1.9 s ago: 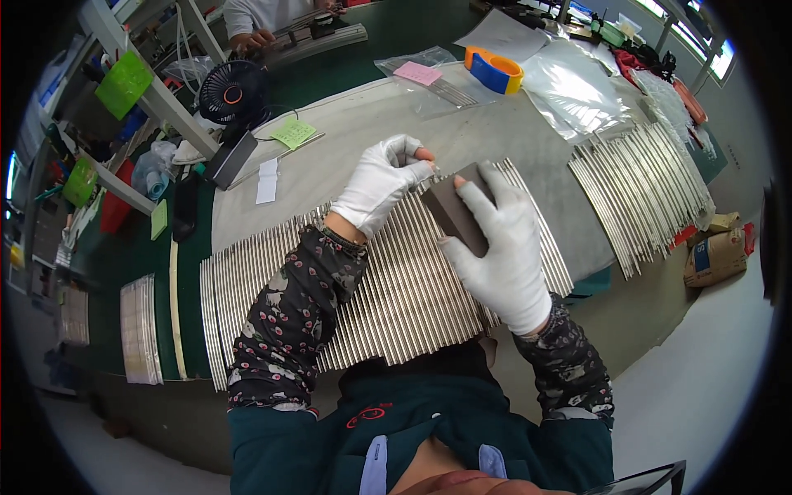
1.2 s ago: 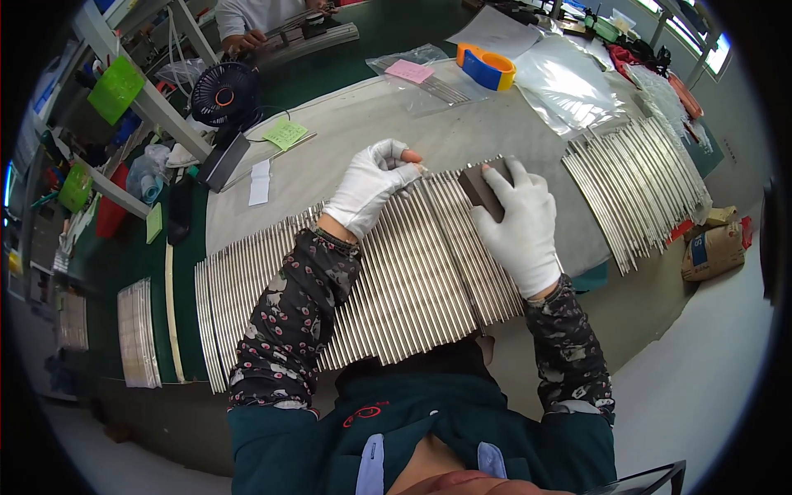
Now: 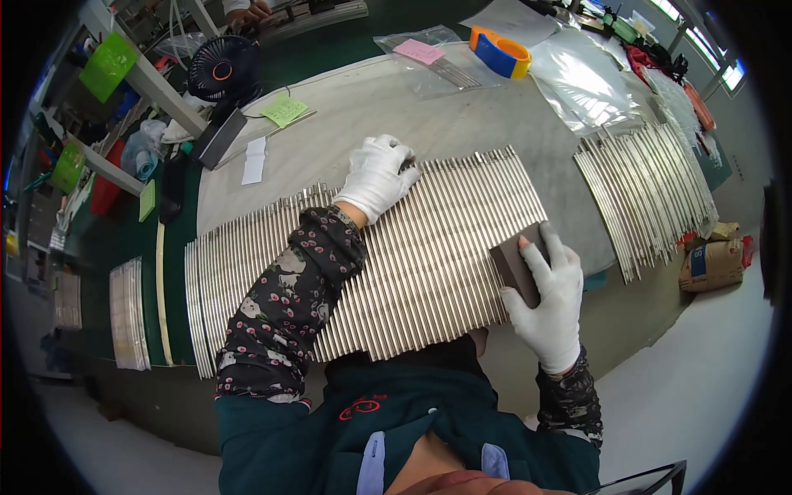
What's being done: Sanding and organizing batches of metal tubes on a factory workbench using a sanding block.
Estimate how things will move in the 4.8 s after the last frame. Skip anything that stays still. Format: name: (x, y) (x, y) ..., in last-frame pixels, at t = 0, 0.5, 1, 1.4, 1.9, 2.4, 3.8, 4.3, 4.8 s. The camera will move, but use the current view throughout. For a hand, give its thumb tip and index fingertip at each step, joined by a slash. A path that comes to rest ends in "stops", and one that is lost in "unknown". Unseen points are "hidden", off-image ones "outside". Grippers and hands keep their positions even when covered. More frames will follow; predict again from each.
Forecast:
dark sanding block: (520, 264) (494, 301) (493, 298) (495, 298) (449, 193) (446, 190) (582, 213) stops
left hand: (416, 173)/(409, 161) (415, 168)/(409, 160) (415, 159)/(407, 155) (416, 150)/(414, 148) (425, 150)/(422, 146) (432, 153)/(426, 147) (464, 281)/(473, 225) (475, 274)/(483, 220) (476, 276)/(484, 220)
right hand: (509, 292)/(523, 241) (480, 347)/(491, 283) (477, 335)/(489, 279) (478, 334)/(492, 279) (456, 212)/(471, 164) (452, 204)/(459, 161) (593, 217)/(587, 191) stops

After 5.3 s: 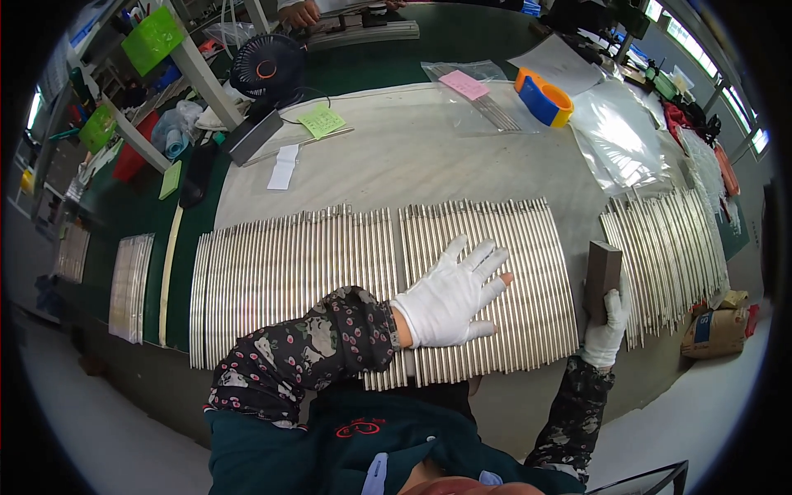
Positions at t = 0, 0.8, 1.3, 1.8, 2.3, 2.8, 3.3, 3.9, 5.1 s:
dark sanding block: (603, 280) (601, 279) (604, 276) (605, 277) (604, 276) (603, 273) (521, 352) (508, 347) (482, 240)
thin metal tube: hidden hidden hidden hidden hidden hidden (460, 289) (464, 288) (488, 314)
right hand: (613, 290)/(609, 259) (612, 289)/(607, 257) (615, 285)/(612, 257) (615, 285)/(612, 256) (613, 283)/(611, 254) (612, 279)/(609, 250) (490, 384)/(529, 331) (485, 375)/(508, 331) (478, 275)/(508, 218)

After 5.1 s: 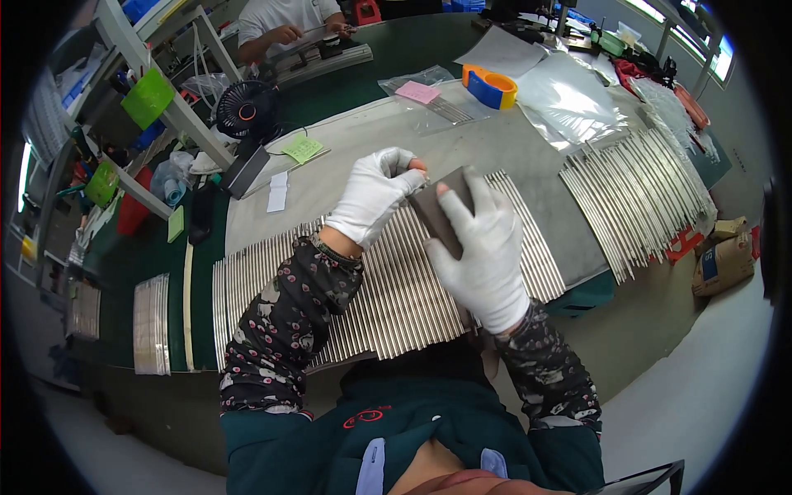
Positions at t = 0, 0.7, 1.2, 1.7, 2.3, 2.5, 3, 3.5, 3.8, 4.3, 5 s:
dark sanding block: (445, 209) (482, 199) (493, 206) (483, 204) (481, 216) (493, 220) (550, 257) (532, 240) (447, 203) (446, 204) (468, 187)
left hand: (419, 171)/(420, 169) (420, 171)/(421, 167) (420, 171)/(420, 169) (423, 172)/(423, 170) (423, 174)/(422, 171) (419, 176)/(419, 174) (415, 189)/(409, 179) (473, 304)/(487, 257) (474, 310)/(486, 262) stops
right hand: (451, 239)/(461, 185) (458, 226)/(469, 182) (463, 233)/(477, 188) (466, 229)/(480, 190) (464, 243)/(474, 201) (477, 244)/(490, 204) (540, 276)/(555, 236) (526, 258)/(534, 219) (459, 212)/(462, 184) (459, 208)/(458, 184) (464, 208)/(465, 185)

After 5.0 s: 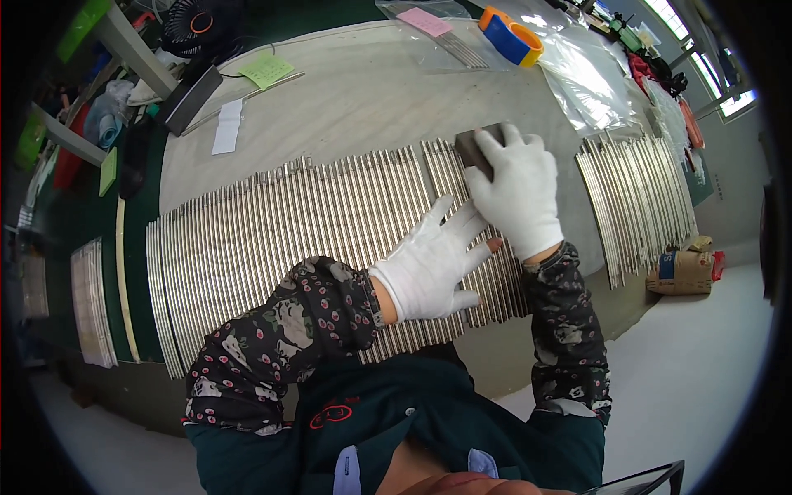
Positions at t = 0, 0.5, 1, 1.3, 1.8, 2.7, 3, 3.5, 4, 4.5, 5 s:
dark sanding block: (481, 150) (476, 151) (469, 164) (463, 172) (537, 194) (510, 292) (512, 293) (525, 286) (530, 181) (539, 183) (537, 185)
large batch of metal tubes: (358, 254) (357, 255) (357, 254) (358, 255) (361, 254) (373, 251) stops
thin metal tube: hidden hidden hidden hidden hidden (465, 228) (463, 225) (478, 223) (490, 230) stops
left hand: (474, 298)/(494, 241) (471, 299)/(488, 241) (471, 301)/(485, 243) (475, 297)/(491, 239) (467, 270)/(487, 215) (435, 142)/(435, 137) (435, 130)/(434, 127) (450, 117)/(450, 109) (468, 121)/(465, 112) (473, 117)/(467, 108) (466, 118)/(461, 110)
right hand: (473, 174)/(477, 146) (477, 167)/(483, 139) (474, 185)/(475, 151) (482, 182)/(486, 151) (527, 218)/(544, 173) (490, 323)/(512, 275) (488, 321)/(514, 279) (499, 312)/(540, 263) (500, 201)/(534, 152) (505, 203)/(533, 155) (504, 206)/(533, 160)

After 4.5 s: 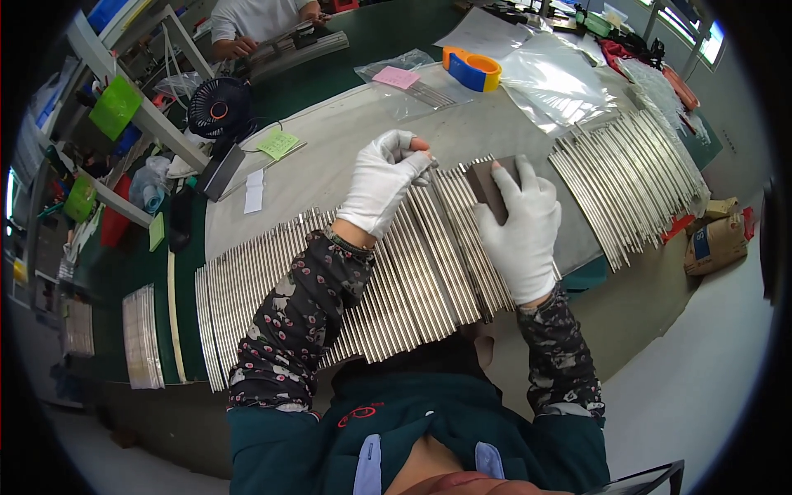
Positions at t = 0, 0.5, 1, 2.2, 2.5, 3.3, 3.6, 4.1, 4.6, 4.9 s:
dark sanding block: (493, 188) (491, 190) (517, 216) (492, 252) (495, 250) (469, 201) (495, 194) (504, 194) (559, 203) (560, 207)
left hand: (427, 150)/(424, 144) (425, 152)/(421, 147) (421, 164)/(419, 159) (438, 177)/(430, 173) (444, 169)/(434, 168) (451, 161)/(448, 160) (448, 163)/(445, 163) (447, 165)/(444, 164) (436, 167)/(432, 164) (486, 260)/(491, 210)
right hand: (469, 212)/(480, 166) (468, 215)/(481, 170) (510, 235)/(523, 197) (484, 276)/(492, 231) (485, 274)/(496, 230) (475, 217)/(481, 173) (476, 222)/(483, 176) (495, 217)/(502, 179) (552, 215)/(563, 184) (554, 222)/(566, 186)

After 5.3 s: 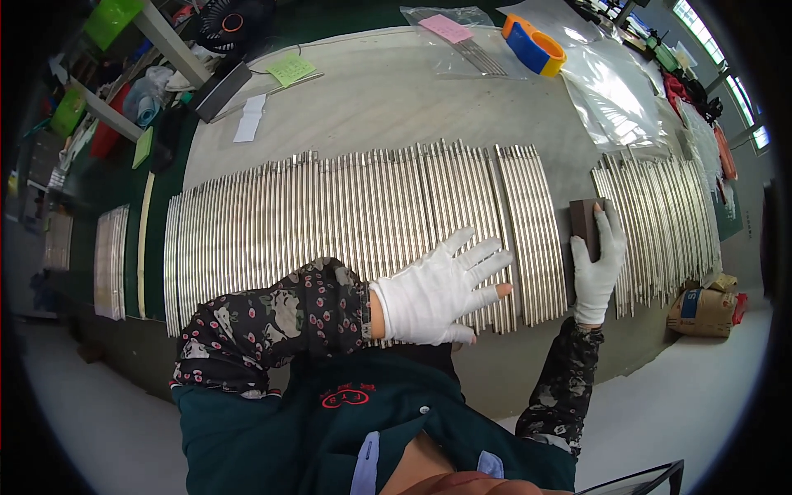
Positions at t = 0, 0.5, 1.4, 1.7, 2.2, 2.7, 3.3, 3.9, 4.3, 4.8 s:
dark sanding block: (587, 229) (587, 225) (557, 181) (405, 144) (346, 161) (438, 130) (528, 153) (504, 130) (466, 146) (484, 145)
large batch of metal tubes: (368, 244) (349, 245) (336, 246) (327, 248) (329, 248) (330, 249) (351, 245) (353, 243) stops
left hand: (468, 342)/(503, 288) (425, 346)/(466, 325) (381, 304)/(412, 248) (393, 305)/(421, 253) (394, 311)/(421, 261) (393, 310)/(423, 255) (468, 286)/(502, 235) (493, 275)/(513, 231) (488, 278)/(506, 234) (481, 279)/(502, 237)
right hand: (576, 241)/(598, 208) (579, 237)/(598, 206) (541, 197)/(558, 166) (403, 162)/(412, 133) (358, 174)/(363, 141) (418, 157)/(427, 133) (518, 168)/(532, 137) (484, 150)/(493, 127) (475, 157)/(482, 132) (493, 159)/(498, 133)

